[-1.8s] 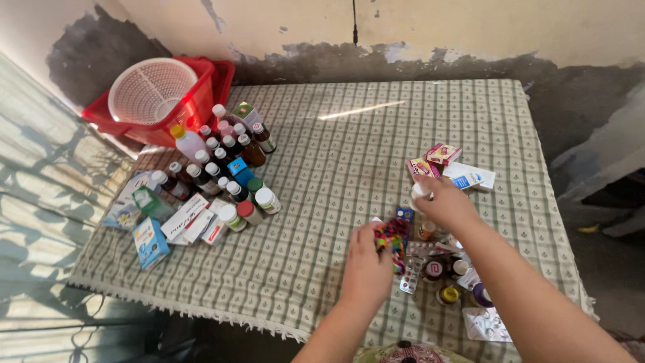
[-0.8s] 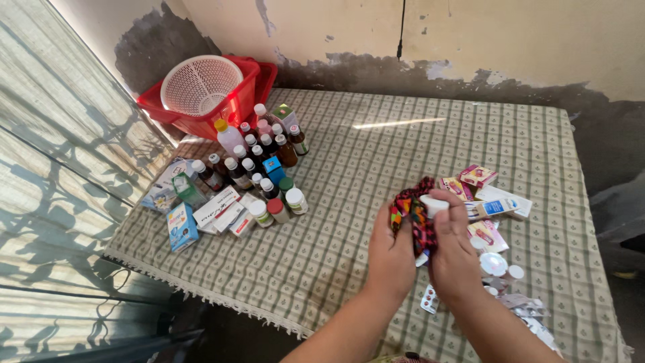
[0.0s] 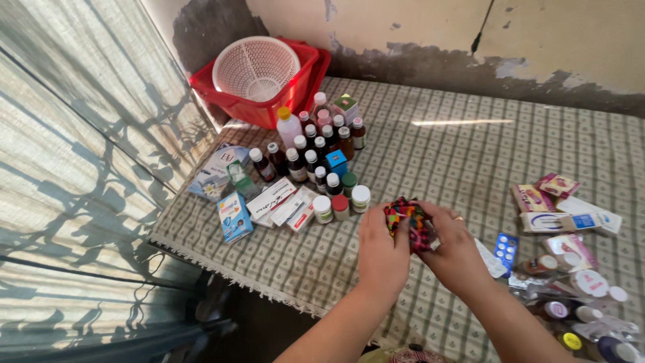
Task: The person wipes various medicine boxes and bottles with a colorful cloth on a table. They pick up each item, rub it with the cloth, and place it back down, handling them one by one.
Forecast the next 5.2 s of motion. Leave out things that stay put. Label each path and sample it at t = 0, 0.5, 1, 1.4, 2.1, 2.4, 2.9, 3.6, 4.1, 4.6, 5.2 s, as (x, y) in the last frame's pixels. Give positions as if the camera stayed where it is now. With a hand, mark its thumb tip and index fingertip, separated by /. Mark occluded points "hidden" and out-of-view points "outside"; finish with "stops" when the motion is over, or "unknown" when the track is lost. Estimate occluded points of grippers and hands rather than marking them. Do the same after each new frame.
colorful patterned cloth: (410, 222) (312, 224) (325, 228) (394, 238) (531, 292) (573, 288) outside outside (504, 261) (373, 268) (368, 269)
white pill bottle with plain white cap: (405, 225) (338, 228) (334, 225) stops
small pink bottle with white cap: (615, 295) (615, 295) (615, 295) (615, 295) (605, 288) (633, 271) hidden hidden (576, 234) (383, 247) (366, 223)
left hand: (405, 220)/(391, 205) (309, 225)/(300, 213) (320, 226)/(311, 213) (391, 235)/(384, 222) (530, 289)/(515, 268) (566, 287)/(560, 259) outside outside/(630, 253) (524, 253)/(515, 241) (374, 259)/(366, 250) (359, 263)/(357, 250)
right hand: (415, 246)/(420, 204) (335, 238)/(337, 215) (346, 246)/(342, 221) (401, 254)/(401, 225) (595, 298)/(596, 279) outside/(644, 253) outside outside (564, 234)/(568, 217) (381, 241)/(383, 237) (369, 231)/(372, 214)

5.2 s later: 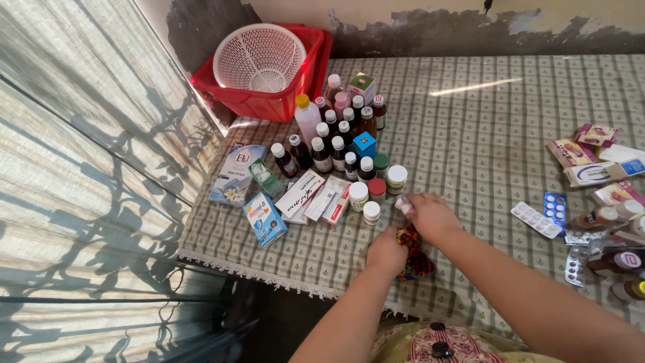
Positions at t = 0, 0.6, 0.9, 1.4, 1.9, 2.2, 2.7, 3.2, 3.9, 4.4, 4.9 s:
colorful patterned cloth: (413, 252) (416, 261) (417, 260) (443, 227) (500, 238) (500, 237) (493, 239) (632, 228) (573, 229) (575, 198) (571, 202)
small pink bottle with white cap: (404, 206) (387, 215) (384, 221) stops
jar with red-printed white lid: outside outside outside outside (644, 212) outside (631, 208) (623, 185) outside hidden hidden
left hand: (403, 247)/(397, 234) (407, 244)/(397, 234) (409, 246)/(396, 236) (441, 243)/(435, 223) (505, 265)/(500, 239) (502, 263)/(499, 237) (496, 253)/(487, 232) (624, 249)/(629, 214) (574, 208)/(572, 203) (572, 203)/(549, 186) (567, 219)/(561, 194)
right hand: (408, 213)/(407, 195) (395, 220)/(392, 202) (412, 231)/(406, 209) (479, 241)/(470, 218) (624, 220)/(639, 194) (632, 240)/outside outside (619, 186)/(583, 185) (609, 197)/(640, 167) (555, 232)/(567, 201) (546, 223)/(561, 193)

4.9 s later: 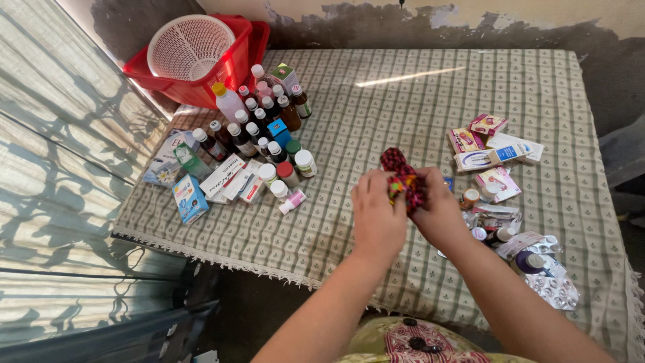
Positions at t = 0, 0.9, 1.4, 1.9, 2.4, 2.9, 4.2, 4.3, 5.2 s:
colorful patterned cloth: (402, 182) (337, 218) (314, 235) (287, 233) (268, 201) (270, 193) (402, 231) (402, 231) (494, 193)
jar with red-printed white lid: hidden (357, 167) (305, 184) (303, 205) (297, 193) (292, 190) stops
slim bottle with white cap: (490, 191) (490, 191) hidden hidden hidden hidden (495, 200) (498, 194) (467, 172)
left hand: (400, 196)/(393, 174) (336, 217)/(326, 207) (307, 228)/(300, 218) (285, 222)/(277, 209) (269, 209)/(260, 195) (275, 201)/(260, 181) (424, 256)/(419, 223) (422, 257)/(418, 224) (476, 213)/(489, 176)
right hand: (405, 202)/(416, 175) (350, 177)/(361, 152) (302, 197)/(312, 173) (306, 199)/(310, 194) (298, 208)/(306, 185) (304, 210)/(313, 179) (496, 207)/(501, 187) (498, 203)/(507, 185) (497, 170)/(473, 167)

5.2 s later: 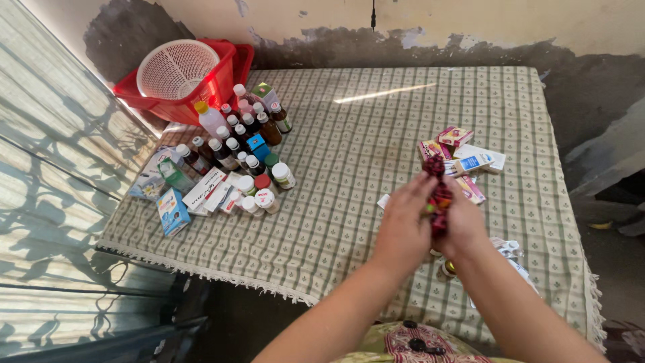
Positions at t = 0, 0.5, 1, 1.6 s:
colorful patterned cloth: (436, 197) (384, 202) (291, 222) (252, 193)
slim bottle with white cap: (422, 181) (394, 164) (275, 193) hidden
left hand: (422, 216)/(432, 181) (377, 203)/(370, 188) (281, 187)/(300, 188) (250, 180)/(252, 183)
right hand: (447, 178)/(427, 176) (406, 161)/(396, 164) (262, 205)/(271, 188) (275, 210)/(276, 184)

